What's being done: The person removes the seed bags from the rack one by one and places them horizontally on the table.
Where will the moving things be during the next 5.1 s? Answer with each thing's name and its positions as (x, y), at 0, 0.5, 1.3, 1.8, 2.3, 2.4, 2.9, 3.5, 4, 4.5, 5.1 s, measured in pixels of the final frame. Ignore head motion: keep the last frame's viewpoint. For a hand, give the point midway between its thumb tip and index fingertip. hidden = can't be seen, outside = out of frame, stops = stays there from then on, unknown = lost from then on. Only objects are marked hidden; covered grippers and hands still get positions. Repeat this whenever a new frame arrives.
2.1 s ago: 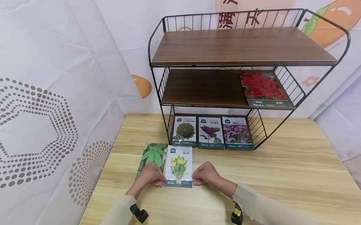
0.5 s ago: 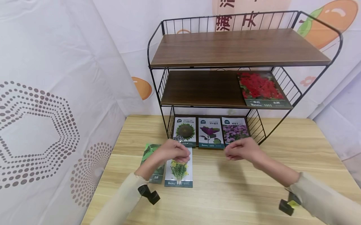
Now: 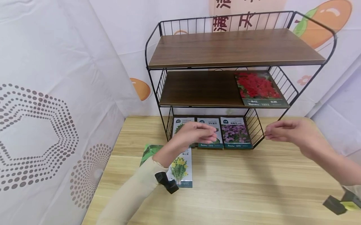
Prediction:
red flower seed packet: (259, 88) (259, 88) (259, 88) (256, 93) (255, 95) (255, 95) (254, 94) (253, 96) (247, 96) (238, 101) (228, 111)
left hand: (219, 132) (234, 112) (242, 97) (239, 102) (241, 107) (243, 107) (242, 111) (239, 114) (231, 116) (221, 121) (212, 129)
right hand: (271, 131) (294, 113) (295, 100) (292, 102) (287, 100) (288, 101) (285, 105) (280, 113) (272, 115) (259, 121) (248, 129)

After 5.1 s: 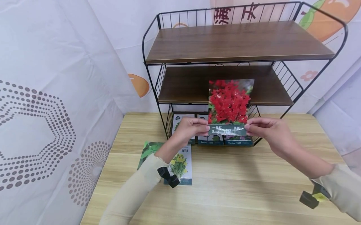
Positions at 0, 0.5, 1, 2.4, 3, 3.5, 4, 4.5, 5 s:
red flower seed packet: (230, 108) (224, 116) (222, 122) (218, 130) (217, 131) (216, 131) (215, 132) (215, 134) (214, 137)
left hand: (213, 127) (209, 133) (208, 138) (206, 145) (205, 147) (205, 148) (205, 148) (205, 150) (205, 154)
right hand: (250, 127) (244, 133) (241, 138) (237, 146) (237, 148) (236, 148) (235, 149) (234, 150) (233, 153)

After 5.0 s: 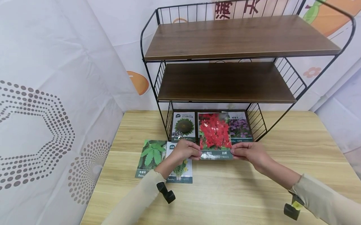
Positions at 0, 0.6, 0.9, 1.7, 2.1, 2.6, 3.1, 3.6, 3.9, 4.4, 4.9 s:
red flower seed packet: (215, 136) (215, 136) (215, 137) (213, 140) (213, 142) (213, 145) (213, 150) (212, 151) (211, 152) (209, 155) (209, 160)
left hand: (205, 153) (205, 155) (205, 155) (204, 158) (203, 160) (203, 163) (204, 167) (203, 169) (203, 169) (200, 172) (200, 176)
right hand: (234, 151) (234, 152) (234, 152) (233, 155) (232, 156) (232, 159) (234, 163) (232, 165) (231, 166) (229, 169) (228, 175)

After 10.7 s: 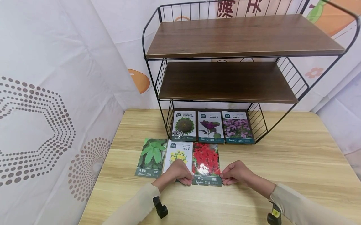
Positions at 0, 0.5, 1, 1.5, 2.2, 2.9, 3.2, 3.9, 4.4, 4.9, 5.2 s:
left hand: (196, 181) (196, 181) (198, 175) (193, 153) (176, 139) (175, 139) (175, 140) (173, 141) (175, 143) stops
right hand: (225, 179) (225, 179) (222, 170) (215, 151) (204, 135) (202, 132) (201, 132) (203, 134) (201, 139) (201, 142) (201, 142)

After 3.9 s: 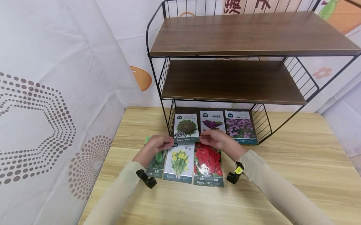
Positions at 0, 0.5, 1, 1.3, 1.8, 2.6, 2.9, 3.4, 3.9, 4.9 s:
sunflower seed packet: (186, 128) (187, 130) (187, 131) (187, 131) (187, 132) (189, 130) (190, 130) (192, 130) (200, 130) (217, 131)
left hand: (175, 140) (177, 143) (178, 144) (178, 144) (179, 145) (180, 146) (181, 146) (183, 146) (190, 146) (207, 146)
right hand: (205, 134) (203, 139) (203, 142) (204, 142) (204, 143) (205, 145) (206, 144) (209, 145) (217, 146) (235, 149)

